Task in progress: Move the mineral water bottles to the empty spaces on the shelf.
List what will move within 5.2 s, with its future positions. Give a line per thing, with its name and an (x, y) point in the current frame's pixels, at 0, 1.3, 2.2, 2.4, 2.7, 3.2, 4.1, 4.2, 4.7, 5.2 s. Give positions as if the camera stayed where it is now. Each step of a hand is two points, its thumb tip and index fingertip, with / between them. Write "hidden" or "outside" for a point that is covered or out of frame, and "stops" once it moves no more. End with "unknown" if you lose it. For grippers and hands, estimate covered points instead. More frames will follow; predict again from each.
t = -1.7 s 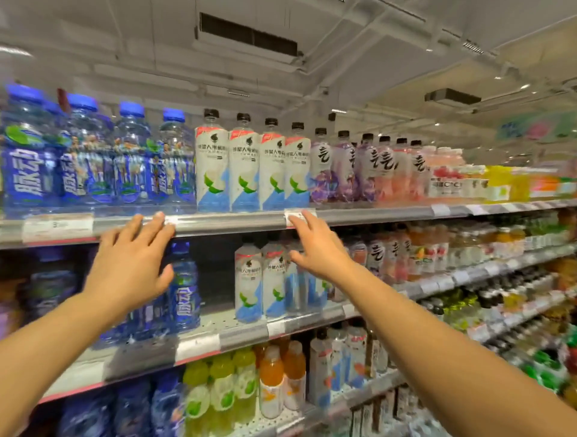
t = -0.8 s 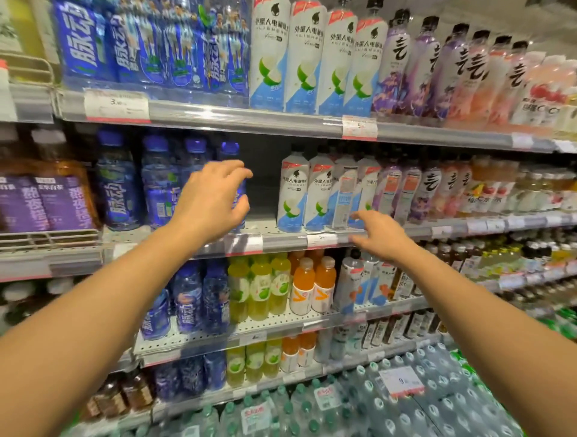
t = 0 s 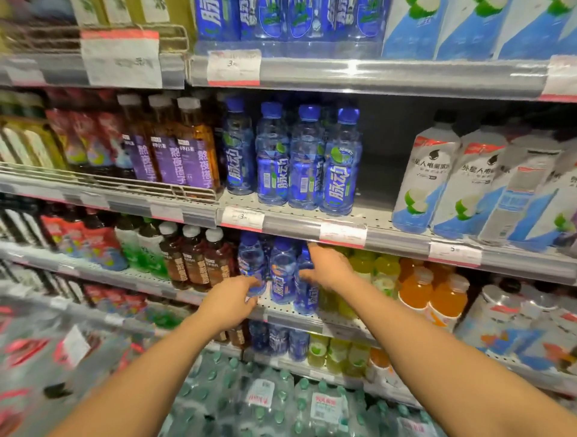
blue sports drink bottle: (307, 281) (294, 279) (296, 279) (297, 280) (297, 282) (294, 280) (301, 272) stops
yellow-green juice bottle: (386, 278) (386, 278) (386, 278) (386, 278) (386, 278) (386, 278) (386, 278) (386, 278) (386, 278) (378, 296)
left hand: (255, 297)/(257, 281) (280, 254)/(268, 250) (257, 248)/(247, 239) (254, 251)/(247, 238) (254, 253)/(245, 242) (246, 259)/(240, 234) (338, 295)/(339, 282) (343, 294)/(341, 280) (345, 284)/(336, 267) (336, 263)/(324, 259)
right hand: (301, 273)/(310, 254) (291, 269)/(302, 252) (293, 270)/(305, 250) (294, 270)/(306, 250) (295, 270)/(307, 249) (294, 279)/(308, 244) (429, 332)/(427, 316) (432, 321)/(429, 304) (378, 284)/(380, 259) (355, 260)/(362, 247)

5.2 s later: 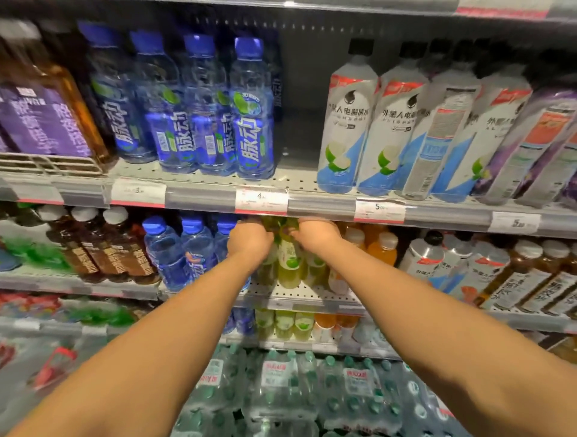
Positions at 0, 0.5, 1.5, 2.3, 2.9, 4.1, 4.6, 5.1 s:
orange drink bottle with white cap: (382, 254) (382, 254) (382, 254) (382, 254) (376, 267) hidden (388, 263) (388, 263)
white and blue electrolyte bottle: (421, 259) (421, 259) (421, 259) (421, 259) hidden (421, 273) (416, 273) (413, 272)
white and blue electrolyte bottle: (480, 270) (480, 270) (480, 270) (480, 270) (480, 270) (469, 278) stops
left hand: (266, 233)/(255, 229) (269, 232)/(253, 235) (270, 232)/(254, 239) (270, 243)/(253, 225) (364, 246)/(354, 244) (445, 255)/(435, 227) (441, 258)/(428, 238) (432, 258)/(423, 233)
right hand: (287, 228)/(295, 212) (284, 233)/(295, 221) (319, 230)/(324, 230) (342, 257)/(349, 228) (380, 252)/(385, 243) (466, 251)/(474, 242) (453, 261)/(469, 264) (464, 272)/(464, 251)

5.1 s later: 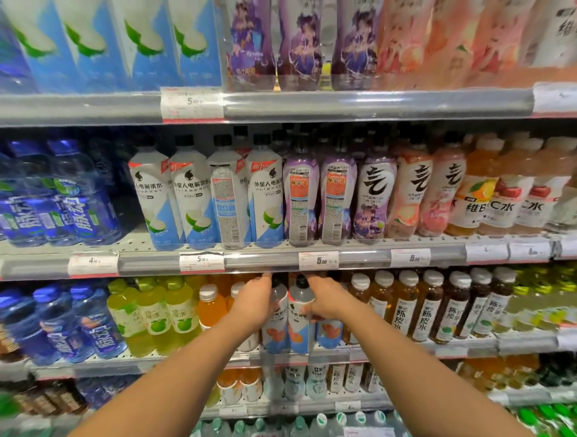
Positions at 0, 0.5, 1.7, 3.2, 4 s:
left hand: (276, 300)/(271, 277) (296, 308)/(276, 278) (296, 314)/(293, 291) (283, 367)/(282, 358) (337, 293)/(326, 279)
right hand: (303, 309)/(308, 290) (323, 293)/(337, 282) (364, 336)/(362, 306) (332, 363)/(331, 361) (353, 300)/(359, 276)

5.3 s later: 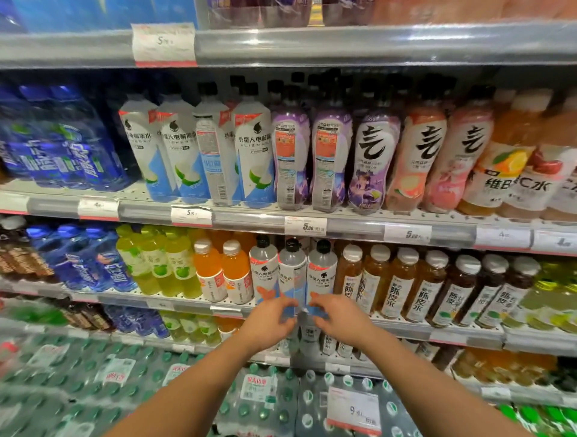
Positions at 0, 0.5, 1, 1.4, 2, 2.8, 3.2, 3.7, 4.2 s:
left hand: (296, 317)/(297, 301) (299, 313)/(301, 296) (274, 308)/(276, 293) (270, 311)/(273, 294) (277, 338)/(285, 320) (259, 324)/(259, 303) (273, 308)/(271, 289) (362, 288)/(368, 277) (404, 306)/(400, 258)
right hand: (313, 317)/(311, 307) (309, 311)/(310, 305) (295, 315)/(294, 301) (283, 322)/(284, 293) (280, 318)/(290, 296) (323, 414)/(316, 420) (364, 374)/(361, 355) (454, 283)/(454, 248) (459, 287)/(465, 237)

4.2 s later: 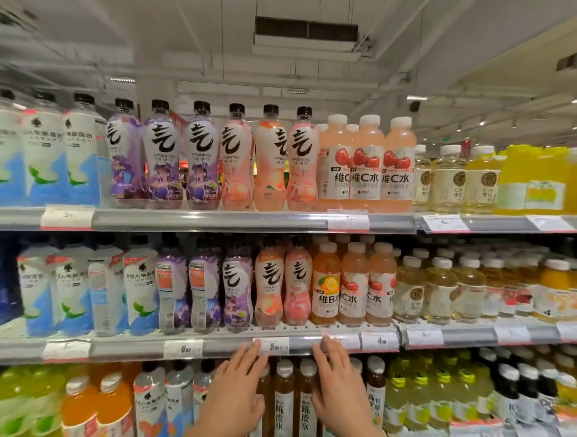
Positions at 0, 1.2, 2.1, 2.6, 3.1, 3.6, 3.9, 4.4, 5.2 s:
left hand: (263, 422)/(266, 371) (324, 384)/(316, 358) (406, 381)/(394, 334) outside outside outside outside outside outside
right hand: (311, 393)/(312, 344) outside outside outside outside outside outside outside outside

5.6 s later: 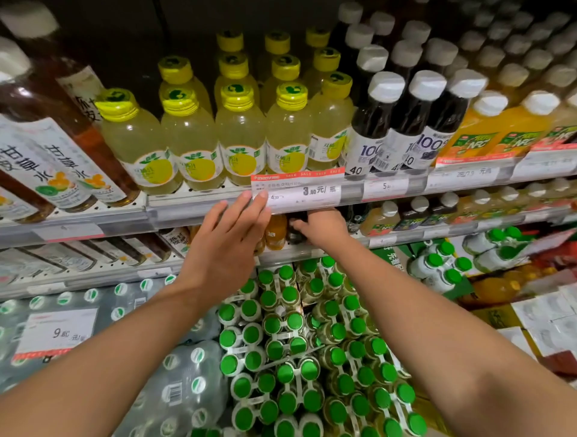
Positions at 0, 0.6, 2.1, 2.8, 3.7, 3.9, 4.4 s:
small dark cola bottle: (354, 218) (354, 218) (357, 222) (361, 219) (368, 223) (393, 232) (393, 232)
left hand: (243, 246)/(262, 208) (251, 254)/(266, 205) (258, 257)/(268, 208) (261, 257)/(268, 208) (270, 269)/(274, 203) (268, 260)/(275, 219) (277, 209)/(286, 179)
right hand: (294, 220)/(308, 217) (297, 223)/(309, 230) (338, 215)/(342, 226) (358, 216)/(361, 225) (362, 232)/(366, 226) (384, 211)/(378, 212) (425, 88)/(432, 85)

